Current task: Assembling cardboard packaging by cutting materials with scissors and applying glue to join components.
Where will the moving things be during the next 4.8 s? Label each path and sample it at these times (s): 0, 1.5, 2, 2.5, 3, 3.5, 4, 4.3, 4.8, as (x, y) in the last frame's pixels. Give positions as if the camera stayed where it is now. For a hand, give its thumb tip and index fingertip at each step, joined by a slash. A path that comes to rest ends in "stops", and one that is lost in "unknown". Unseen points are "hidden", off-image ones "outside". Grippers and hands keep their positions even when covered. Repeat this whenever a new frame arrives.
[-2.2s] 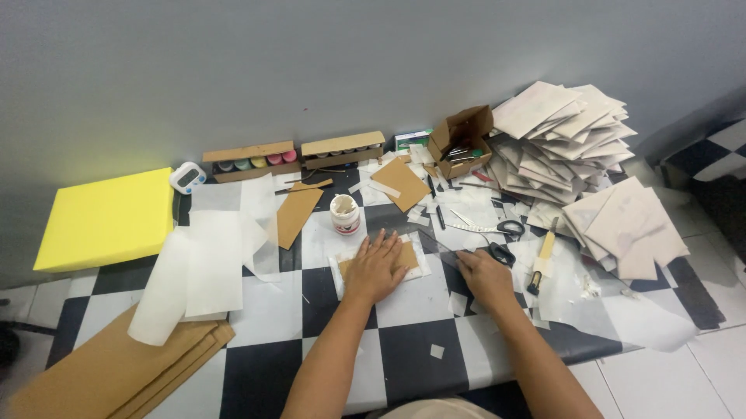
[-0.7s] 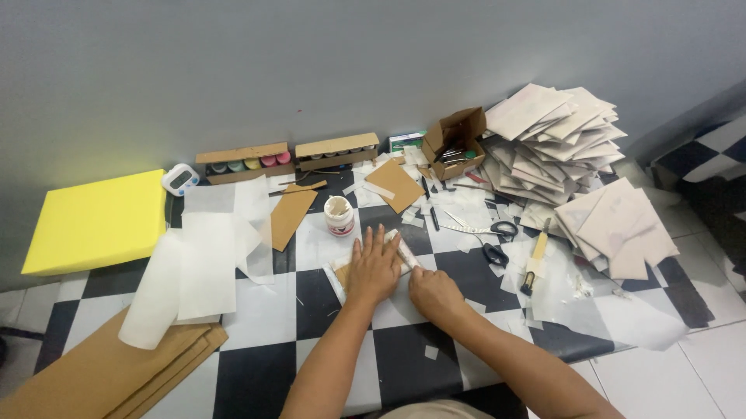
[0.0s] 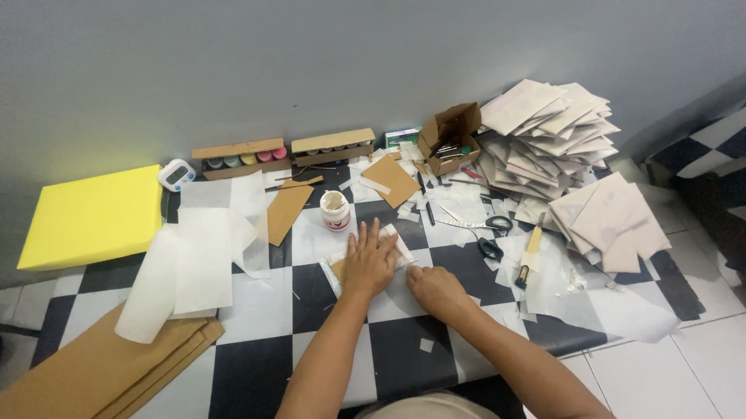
clear plastic ruler: (431, 280) (438, 252) (435, 247) (440, 236) (434, 255) (448, 235) (426, 227) (426, 224) (422, 220)
left hand: (389, 253)/(396, 236) (403, 263)/(393, 235) (402, 264)/(395, 238) (380, 256)/(379, 229) (383, 253)/(387, 234) (398, 265)/(397, 245) stops
right hand: (424, 285)/(418, 280) (427, 253)/(424, 239) (424, 245)/(420, 234) (423, 239)/(420, 230) (420, 258)/(418, 250) (438, 235)/(433, 233) (410, 226)/(402, 227) (406, 224)/(398, 221) (401, 221)/(395, 218)

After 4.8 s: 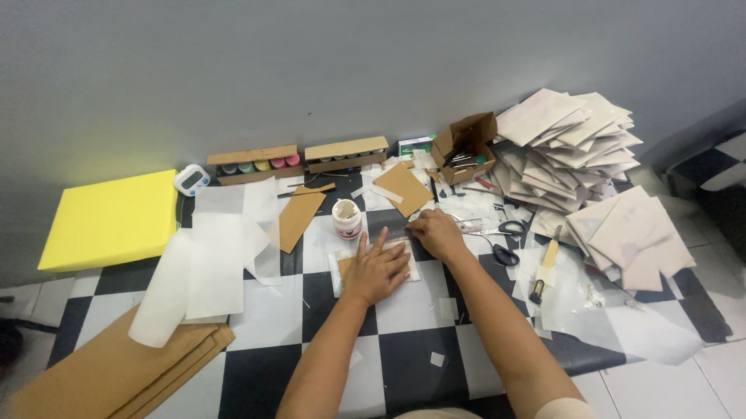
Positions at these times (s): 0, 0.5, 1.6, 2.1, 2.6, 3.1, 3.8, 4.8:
cardboard rectangle with white paper border: (375, 265) (374, 266) (373, 286) (389, 297) (384, 273) stops
clear plastic ruler: (436, 230) (433, 237) (459, 238) (455, 250) (438, 272) (431, 278) hidden (461, 255)
left hand: (409, 272)/(410, 257) (409, 273)/(410, 259) (414, 291)/(399, 267) (421, 298)/(393, 267) (409, 281)/(394, 250) (399, 284)/(395, 246) (403, 288)/(399, 244) (410, 286)/(406, 251)
right hand: (414, 231)/(408, 227) (413, 235)/(407, 230) (453, 238)/(446, 227) (452, 246)/(441, 236) (430, 263)/(422, 249) (415, 268)/(413, 263) (406, 269)/(409, 269) (452, 250)/(436, 243)

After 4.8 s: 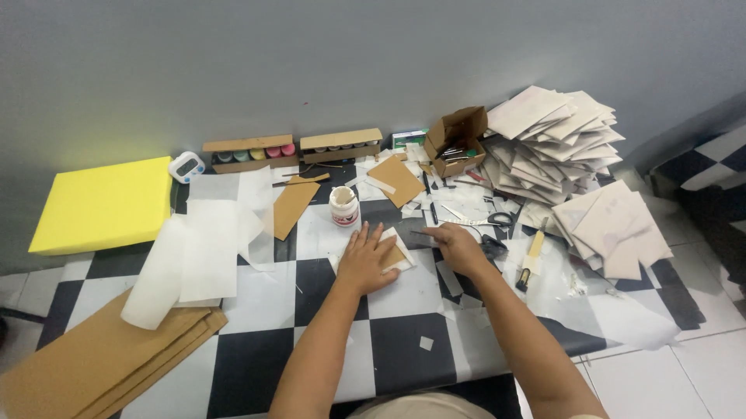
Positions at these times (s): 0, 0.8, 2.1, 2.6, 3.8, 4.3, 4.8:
clear plastic ruler: (449, 243) (441, 256) (436, 242) (443, 248) (433, 253) (438, 236) (441, 243)
right hand: (440, 239)/(425, 232) (412, 257)/(404, 253) (404, 250)/(399, 246) (434, 253)/(424, 241) (408, 249)/(399, 241) (419, 237)/(408, 228) (426, 249)/(414, 240)

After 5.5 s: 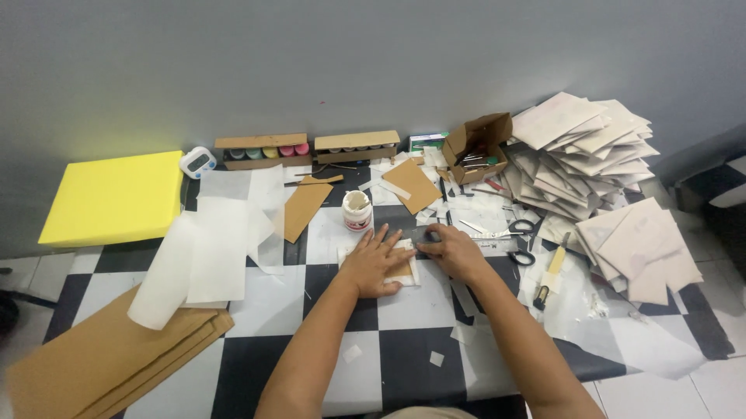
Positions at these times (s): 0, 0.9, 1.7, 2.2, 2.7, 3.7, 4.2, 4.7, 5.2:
cardboard rectangle with white paper border: (379, 267) (379, 264) (379, 262) (379, 260) (379, 260) (381, 263) (381, 261) (389, 271) (411, 270)
clear plastic ruler: (457, 246) (466, 252) stops
left hand: (400, 288)/(414, 251) (399, 285)/(411, 261) (399, 286)/(412, 256) (399, 286)/(415, 253) (400, 285)/(411, 246) (401, 287)/(405, 241) (401, 277)/(401, 231) (413, 269)/(393, 249) (427, 234)/(426, 234)
right hand: (430, 252)/(419, 246) (429, 251)/(419, 246) (425, 272)/(415, 263) (420, 290)/(414, 282) (425, 280)/(412, 268) (425, 247)/(412, 249) (420, 243)/(404, 243) (432, 254)/(428, 247) (438, 242)/(430, 241)

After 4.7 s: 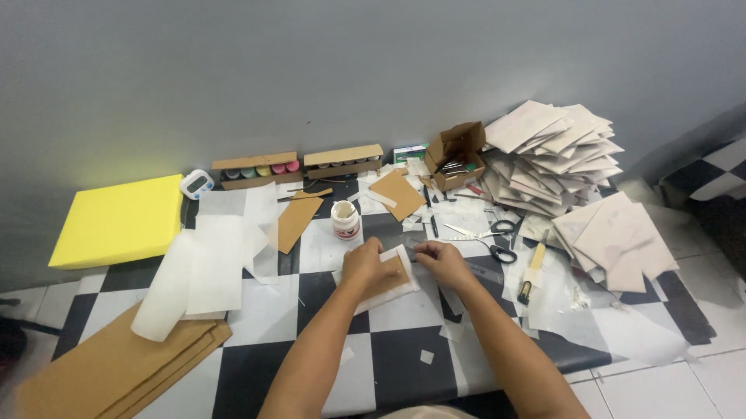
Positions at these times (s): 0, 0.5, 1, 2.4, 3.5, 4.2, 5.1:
cardboard rectangle with white paper border: (379, 277) (396, 273) (422, 267) (411, 276) (416, 279) (430, 272) (417, 315)
left hand: (401, 274)/(381, 256) (409, 238)/(409, 238) (392, 236)/(396, 234) (382, 262)/(380, 250) (394, 260)/(397, 256) (402, 261)/(405, 259) (412, 256)/(409, 267)
right hand: (417, 258)/(414, 252) (420, 245)/(413, 244) (427, 239)/(425, 242) (418, 288)/(411, 252) (407, 259)/(406, 254) (421, 232)/(419, 234) (434, 256)/(429, 244)

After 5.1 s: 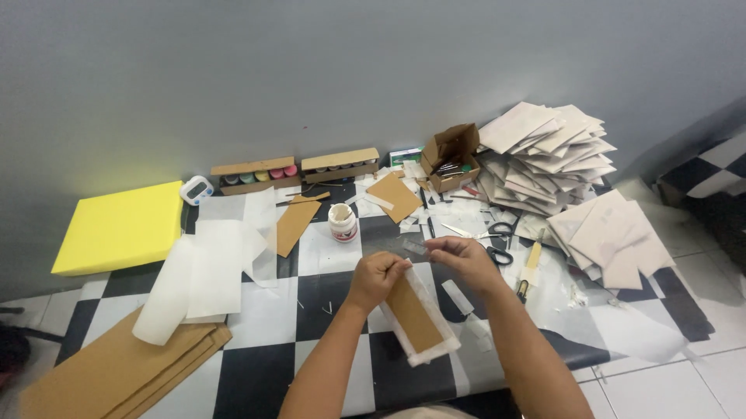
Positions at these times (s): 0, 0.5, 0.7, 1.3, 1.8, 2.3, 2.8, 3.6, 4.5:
cardboard rectangle with white paper border: (415, 315) (397, 291) (394, 289) (405, 272) (411, 274) (408, 277) (411, 283) (405, 259) (414, 288)
black-handled scissors: (483, 239) (479, 238) (479, 236) (477, 241) (466, 238) (431, 268) (430, 269) (464, 241) (469, 244)
left hand: (409, 257)/(406, 268) (367, 252)/(367, 263) (357, 255)/(362, 269) (372, 256)/(381, 253) (379, 258)/(386, 251) (382, 258)/(390, 250) (384, 261)/(394, 253) (362, 244)/(365, 238) (402, 256)/(401, 242)
right hand: (431, 257)/(425, 245) (501, 249)/(493, 234) (491, 246)/(485, 239) (484, 262)/(486, 245) (471, 255)/(475, 238) (443, 284)/(435, 263) (440, 285)/(433, 264) (451, 256)/(457, 242) (410, 263)/(408, 253)

